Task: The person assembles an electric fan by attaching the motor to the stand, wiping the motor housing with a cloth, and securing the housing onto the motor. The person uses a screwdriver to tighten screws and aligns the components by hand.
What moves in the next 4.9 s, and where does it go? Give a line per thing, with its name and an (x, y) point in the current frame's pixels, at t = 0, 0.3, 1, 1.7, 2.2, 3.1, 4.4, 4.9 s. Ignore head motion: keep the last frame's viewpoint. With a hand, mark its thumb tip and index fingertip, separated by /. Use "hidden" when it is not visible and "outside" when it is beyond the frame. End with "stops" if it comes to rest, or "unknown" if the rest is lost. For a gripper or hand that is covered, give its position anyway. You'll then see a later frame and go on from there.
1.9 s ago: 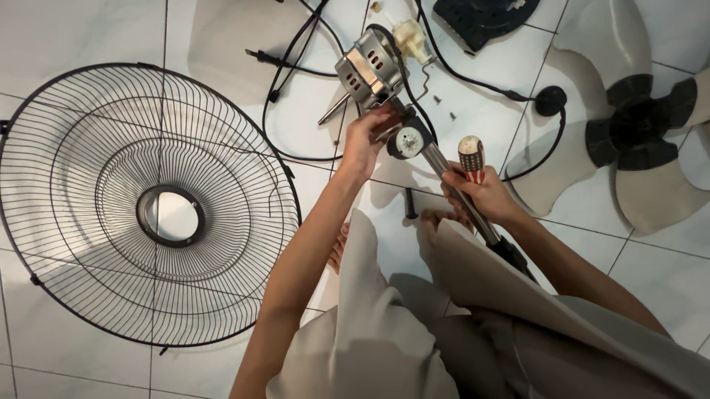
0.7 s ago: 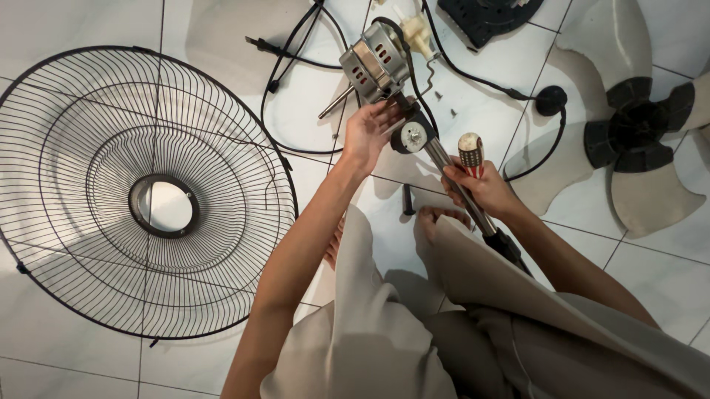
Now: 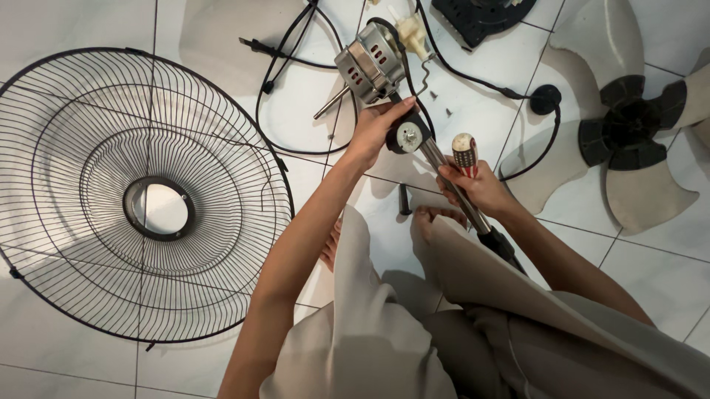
fan motor on stand pole: (371, 64) (370, 65) (378, 76) (380, 67) (388, 71) (390, 48) (362, 89) (348, 81)
red-handled screwdriver: (466, 160) (461, 162) (473, 165) (477, 155) (475, 160) (472, 175) (488, 90) (439, 51)
left hand: (408, 102)/(412, 111) (409, 101)/(410, 109) (391, 90)/(375, 41) (384, 91)/(392, 26) (376, 113)/(401, 36) (383, 66)/(350, 29) (323, 104)/(326, 79) (376, 147)/(347, 149)
right hand: (441, 169)/(443, 180) (439, 170)/(442, 183) (441, 187)/(449, 190) (459, 184)/(439, 184) (467, 190)/(443, 193) (439, 183)/(444, 183) (467, 102)/(474, 107) (435, 28)/(436, 29)

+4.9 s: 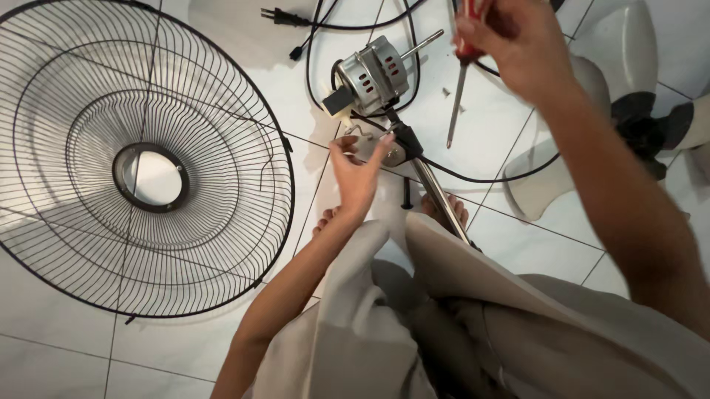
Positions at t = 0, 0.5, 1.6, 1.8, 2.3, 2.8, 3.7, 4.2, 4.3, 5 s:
red-handled screwdriver: (466, 50) (387, 28) (369, 30) (368, 31) (361, 24) (356, 27) (355, 28) (351, 40) (350, 40) (345, 30)
left hand: (387, 143)/(356, 142) (398, 131)/(391, 120) (392, 125)/(388, 118) (393, 126)/(389, 118) (398, 132)/(390, 121) (382, 116)/(383, 114) (386, 118)/(384, 117) (383, 112)/(384, 119) stops
right hand: (465, 25)/(465, 26) (369, 3)/(378, 8) (355, 20)/(368, 10) (353, 23)/(363, 11) (341, 37)/(356, 17) (336, 44)/(355, 25) (331, 56)/(357, 38) (332, 35)/(328, 33) (334, 39)/(330, 36) (320, 48)/(342, 24)

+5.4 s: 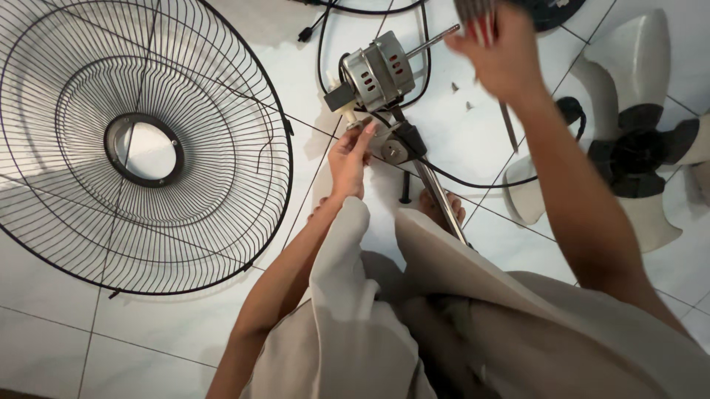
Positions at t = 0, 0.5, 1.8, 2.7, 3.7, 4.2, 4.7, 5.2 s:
fan motor on stand pole: (377, 71) (377, 71) (377, 71) (377, 71) (377, 71) (377, 71) (409, 96) (402, 77)
red-handled screwdriver: (486, 39) (480, 103) (421, 122) (429, 125) (466, 126) (468, 132) (474, 140) (474, 140)
left hand: (372, 130)/(374, 125) (372, 130)/(372, 124) (356, 131)/(359, 137) (360, 133)/(354, 133) (361, 129)/(349, 132) (377, 115)/(369, 96) (355, 107)/(346, 95) (346, 102)/(343, 94)
right hand: (451, 41)/(470, 41) (450, 107)/(464, 114) (400, 140)/(422, 124) (408, 142)/(423, 123) (452, 132)/(475, 133) (456, 136)/(481, 132) (415, 164)/(432, 177) (405, 169)/(418, 168)

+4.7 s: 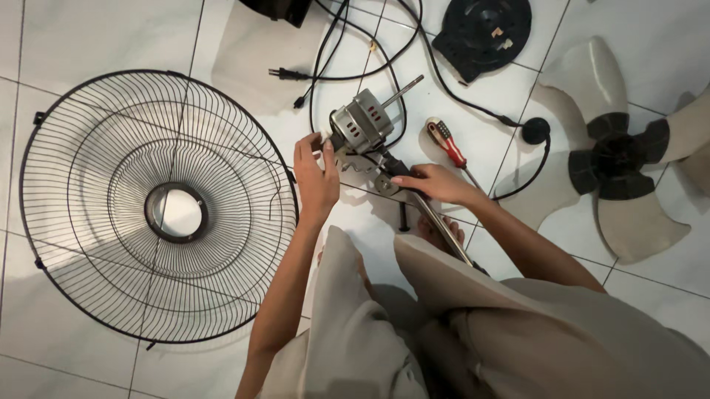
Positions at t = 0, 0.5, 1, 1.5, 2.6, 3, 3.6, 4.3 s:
fan motor on stand pole: (362, 122) (358, 108) (380, 100) (373, 106) (371, 123) (376, 123) (387, 104) (381, 106)
left hand: (328, 141)/(319, 133) (322, 139)/(320, 133) (323, 143)/(332, 134) (360, 153)/(364, 147) (380, 154)/(345, 98) (361, 145)/(332, 94) (365, 124)/(365, 103) (370, 130)/(352, 108)
right hand: (395, 180)/(415, 189) (388, 187)/(402, 184) (402, 190)/(411, 185) (418, 200)/(423, 197) (432, 216)/(430, 218) (435, 214)/(431, 217) (449, 208)/(449, 211) (444, 206)/(449, 214)

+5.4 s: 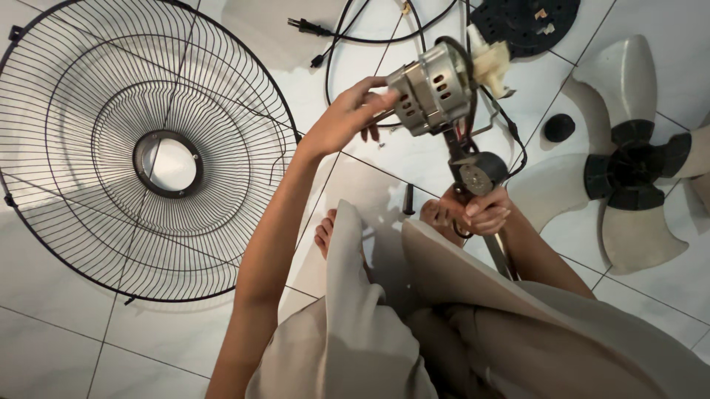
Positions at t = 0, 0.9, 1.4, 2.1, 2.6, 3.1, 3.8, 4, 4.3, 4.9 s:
fan motor on stand pole: (433, 89) (490, 70) (490, 79) (492, 87) (492, 88) (480, 91) (480, 90) (477, 90) (470, 89) (463, 89)
round black wire fan grille: (154, 152) (154, 152) (114, 141) stops
left hand: (387, 96)/(387, 88) (340, 134)/(342, 135) (308, 124)/(300, 120) (416, 125)/(408, 107) (421, 109)/(426, 109) (430, 120)/(432, 84) (427, 116)/(406, 115) (425, 111)/(424, 113) (419, 123)/(410, 108) (399, 113)/(408, 107)
right hand: (471, 209)/(470, 213) (498, 197)/(502, 206) (498, 202)/(504, 208) (502, 215)/(506, 225) (505, 216)/(517, 221) (500, 217)/(504, 226) (498, 217)/(506, 220) (495, 218)/(500, 222) (493, 220)/(495, 228) (482, 219)/(482, 230)

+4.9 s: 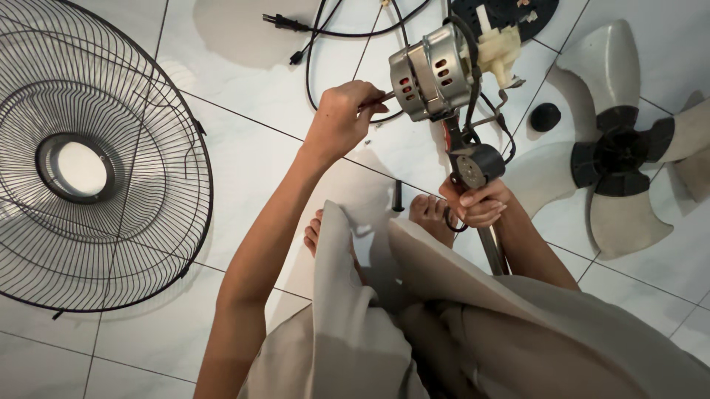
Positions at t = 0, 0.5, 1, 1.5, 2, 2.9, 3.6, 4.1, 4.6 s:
fan motor on stand pole: (435, 75) (423, 93) (419, 138) (384, 194) (365, 184) (358, 158) (376, 122) (382, 131) (334, 161)
left hand: (374, 105)/(383, 98) (371, 123)/(375, 108) (373, 142)/(377, 126) (401, 140)/(412, 117) (326, 75)/(343, 69) (393, 114)/(374, 110) (227, 23)/(219, 2) outside outside
right hand: (467, 203)/(469, 214) (455, 217)/(462, 218) (471, 262)/(453, 248) (461, 267)/(452, 250) (451, 244)/(442, 211) (444, 219)/(453, 198) (443, 204)/(448, 183) (429, 210)/(435, 192) (406, 209)/(401, 195)

